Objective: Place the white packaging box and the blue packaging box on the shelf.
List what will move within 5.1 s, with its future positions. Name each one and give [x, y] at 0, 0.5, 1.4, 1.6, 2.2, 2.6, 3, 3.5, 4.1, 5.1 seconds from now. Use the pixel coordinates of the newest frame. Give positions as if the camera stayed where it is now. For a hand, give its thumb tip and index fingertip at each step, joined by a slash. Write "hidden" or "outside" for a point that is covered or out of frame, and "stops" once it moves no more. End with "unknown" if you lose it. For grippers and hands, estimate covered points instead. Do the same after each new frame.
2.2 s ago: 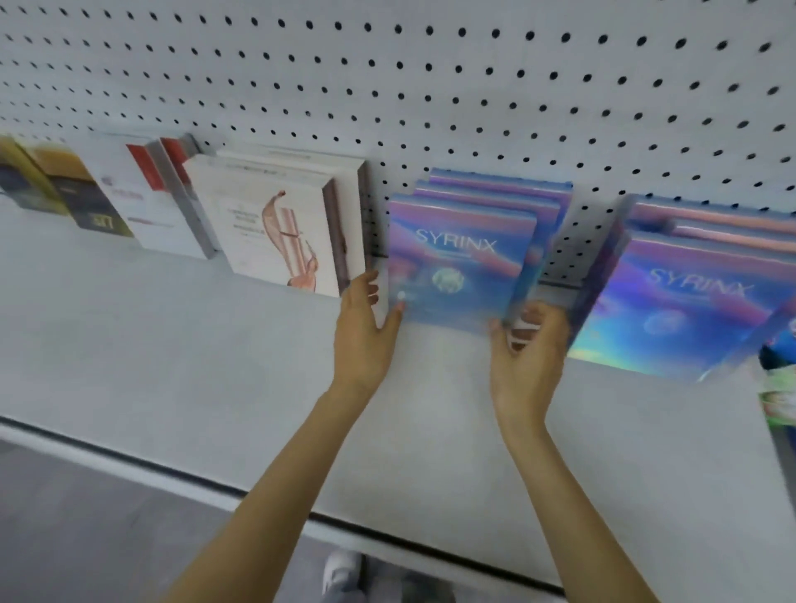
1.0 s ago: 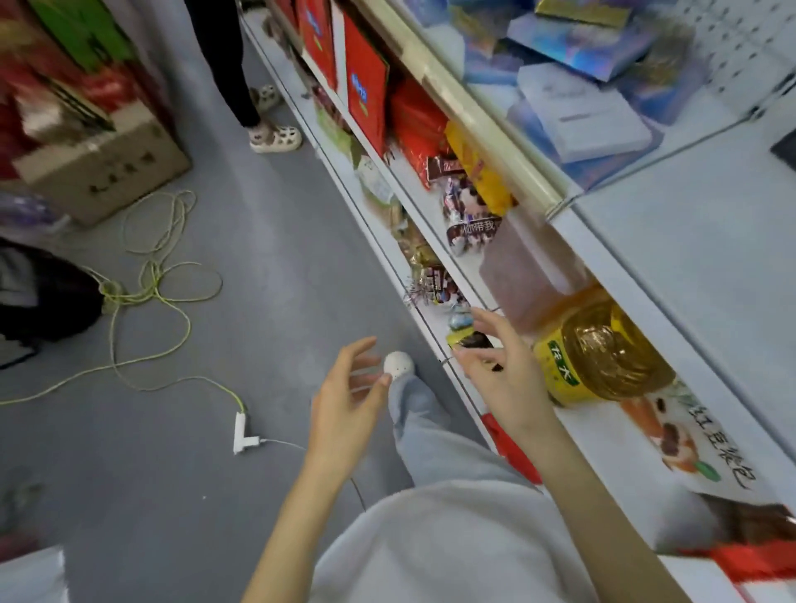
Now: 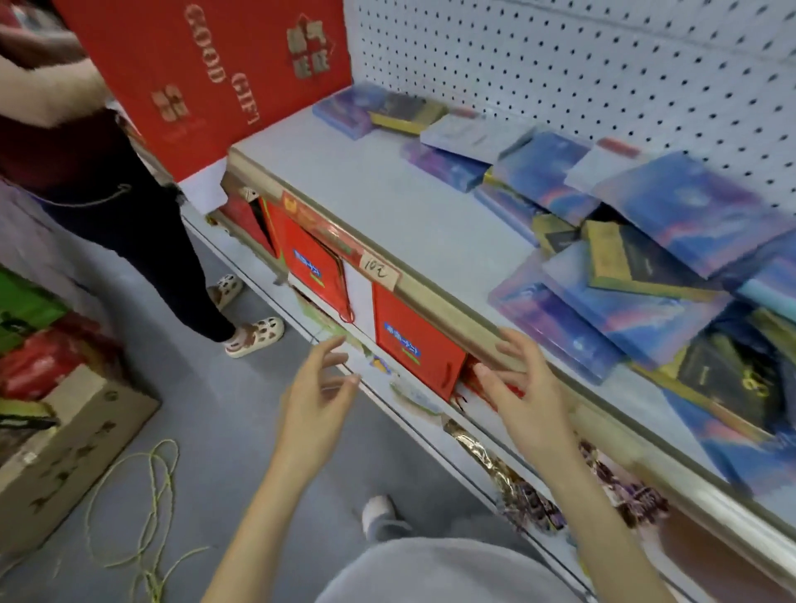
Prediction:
white box with red corner: [475, 134] [475, 134] [453, 118] [381, 120] [327, 119] [308, 118] [306, 127] [303, 126] [399, 158] outside
blue holographic SYRINX box: [445, 164] [445, 164] [445, 164] [445, 164] [445, 164] [456, 146] [382, 179] [379, 180] [485, 303] hidden
left hand: [358, 376]/[351, 336] [328, 231]/[329, 207] [349, 149]/[356, 138] [355, 128]/[363, 133] [325, 115]/[339, 122] [309, 120]/[315, 121] [309, 129]/[313, 134] [310, 140]/[314, 135] [397, 168]/[411, 163] outside
right hand: [480, 365]/[495, 327] [423, 218]/[434, 201] [459, 128]/[470, 136] [370, 139]/[392, 147] [330, 144]/[365, 140] [425, 154]/[465, 156] [381, 163]/[408, 172] [384, 174]/[406, 162] [464, 319]/[504, 324] unknown

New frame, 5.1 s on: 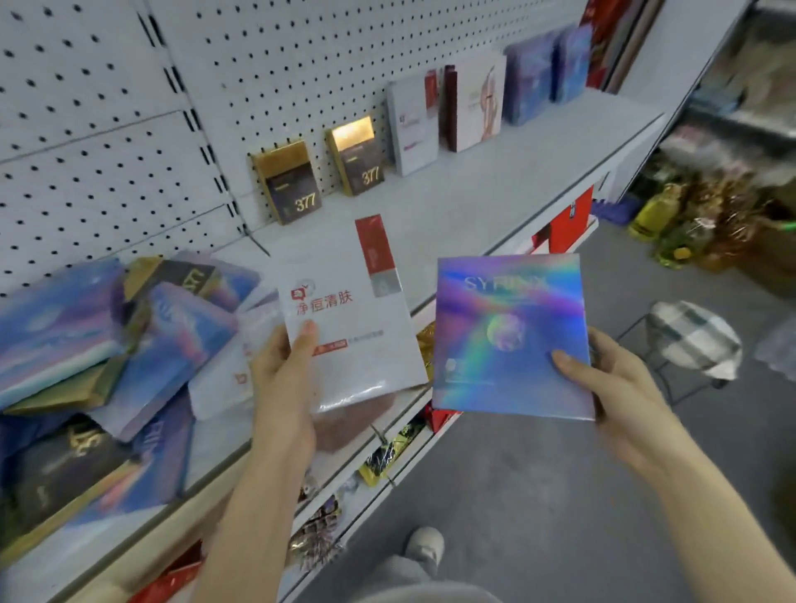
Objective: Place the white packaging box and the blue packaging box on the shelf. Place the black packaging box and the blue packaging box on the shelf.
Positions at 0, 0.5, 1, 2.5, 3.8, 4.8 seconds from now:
white box with red corner: [348, 313] [437, 221] [461, 204] [416, 135] [430, 119] [430, 119]
blue holographic SYRINX box: [511, 336] [570, 188] [573, 133] [536, 107] [578, 60] [594, 50]
left hand: [311, 320]/[313, 306] [430, 224]/[419, 214] [462, 203]/[454, 202] [419, 135]/[412, 149] [545, 102]/[533, 97] [593, 175]/[584, 168]
right hand: [553, 353]/[547, 326] [590, 208]/[583, 194] [579, 155]/[571, 146] [545, 126]/[536, 122] [560, 91]/[555, 83] [598, 146]/[591, 127]

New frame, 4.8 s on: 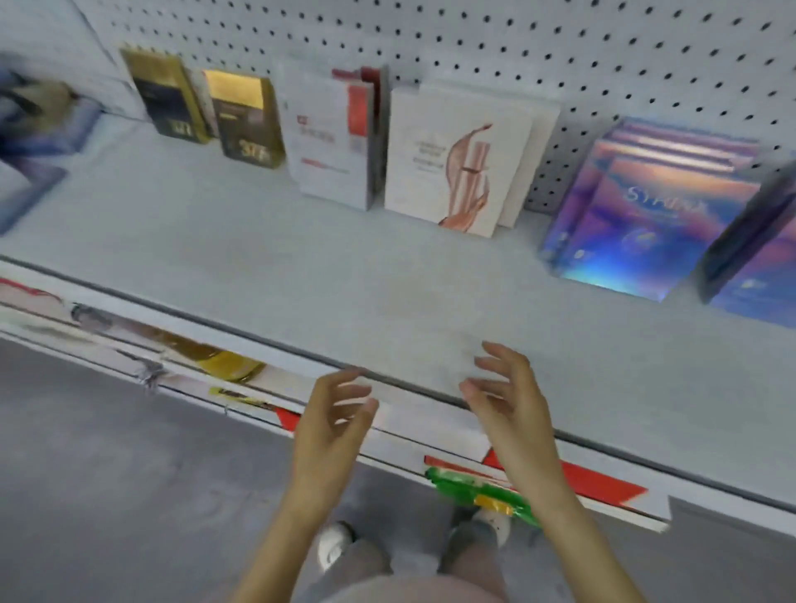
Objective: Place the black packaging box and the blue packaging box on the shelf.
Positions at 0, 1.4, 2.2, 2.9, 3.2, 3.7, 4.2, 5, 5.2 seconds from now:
black and gold 377 box: hidden outside outside outside outside outside outside [124, 107] [122, 91]
blue holographic SYRINX box: hidden outside outside outside outside outside outside [69, 116] [87, 120]
left hand: [374, 401]/[364, 375] outside outside outside outside outside outside [130, 121]/[118, 96] [130, 106]/[122, 85]
right hand: [460, 383]/[478, 346] outside outside outside outside outside [30, 169]/[35, 164] [165, 151]/[181, 131] [160, 189]/[201, 169]

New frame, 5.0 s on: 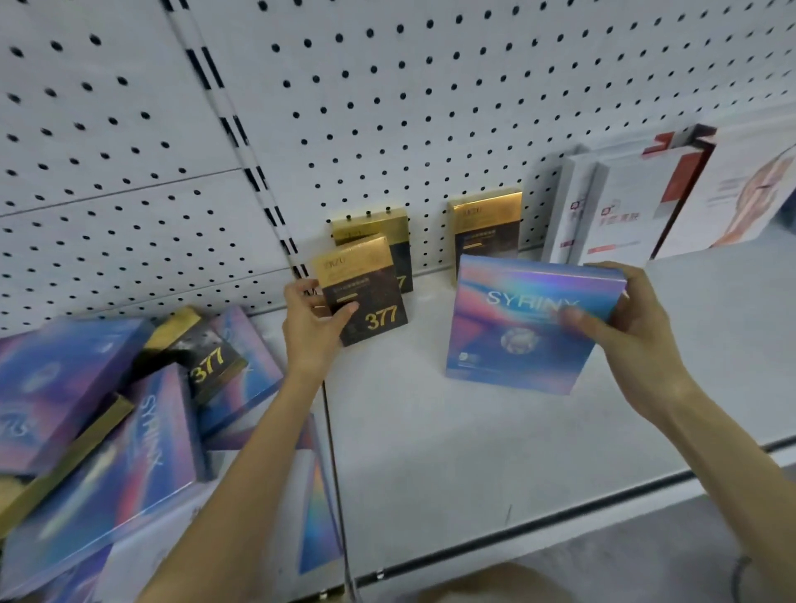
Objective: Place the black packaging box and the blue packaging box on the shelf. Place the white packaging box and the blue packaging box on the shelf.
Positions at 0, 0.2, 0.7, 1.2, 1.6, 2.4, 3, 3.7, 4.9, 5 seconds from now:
black and gold 377 box: [362, 290] [356, 273] [356, 271] [350, 275] stops
blue holographic SYRINX box: [529, 326] [527, 320] [529, 315] [628, 302] [640, 301] [728, 308] outside outside outside outside
black and gold 377 box: [486, 226] [486, 226] [486, 226] [484, 240] [477, 239] stops
left hand: [351, 303]/[316, 282] [348, 285]/[325, 268] [351, 282]/[319, 272] [484, 233]/[473, 191] [481, 248]/[472, 198] [610, 315]/[606, 301] outside outside outside outside
right hand: [569, 308]/[587, 277] [547, 355]/[561, 309] [557, 349]/[558, 306] [641, 340]/[659, 299] [655, 335]/[666, 302] [759, 342]/[741, 320] outside outside outside outside

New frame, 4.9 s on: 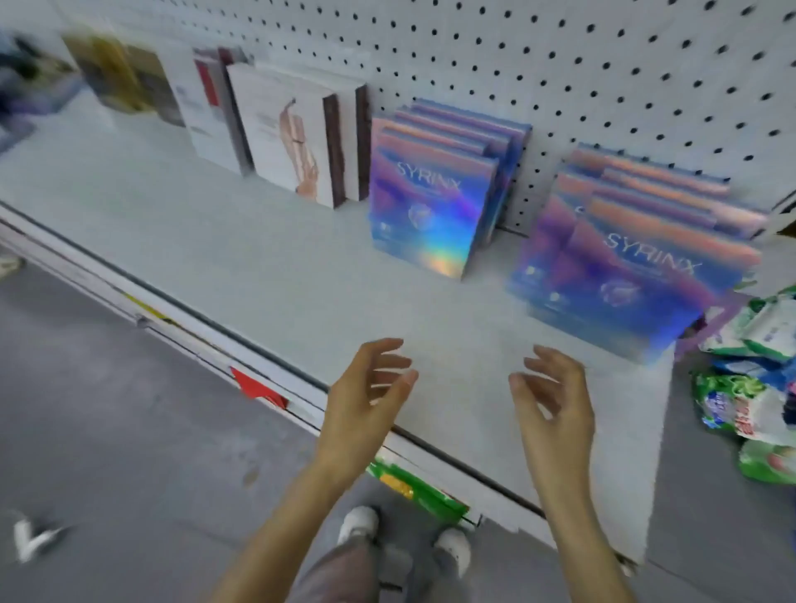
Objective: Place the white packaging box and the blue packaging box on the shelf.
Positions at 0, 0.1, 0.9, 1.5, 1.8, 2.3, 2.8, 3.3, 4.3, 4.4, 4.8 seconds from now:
left hand: [412, 373]/[406, 344] [327, 404]/[322, 376] outside outside outside outside outside outside outside outside outside
right hand: [515, 377]/[537, 349] [426, 385]/[438, 352] outside outside outside outside outside outside outside outside outside

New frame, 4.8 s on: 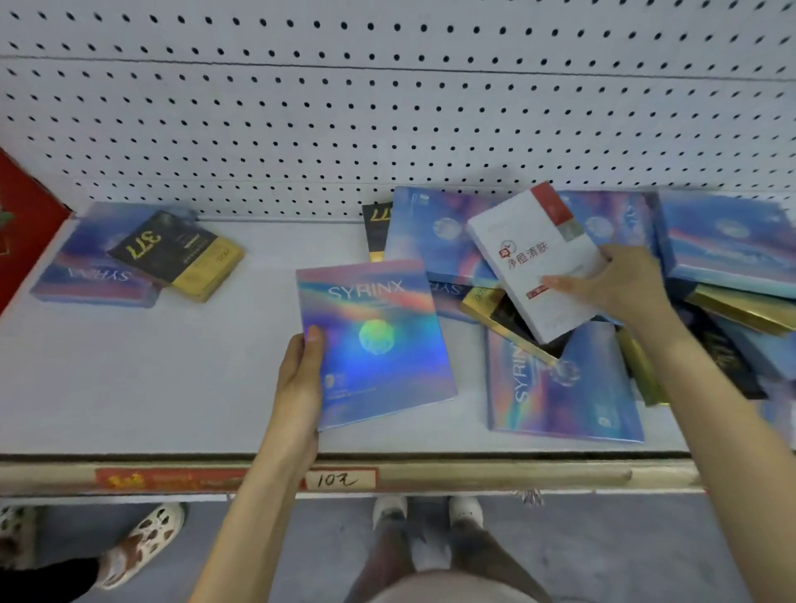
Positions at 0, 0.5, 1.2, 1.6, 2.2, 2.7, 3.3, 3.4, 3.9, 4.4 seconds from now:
blue holographic SYRINX box: [376, 342] [569, 354] outside outside outside outside outside outside outside outside
white box with red corner: [539, 261] outside outside outside outside outside stops
left hand: [315, 323]/[338, 329] [555, 357]/[544, 319] outside outside outside outside outside outside outside outside
right hand: [536, 280]/[575, 267] outside outside outside outside outside outside outside outside outside

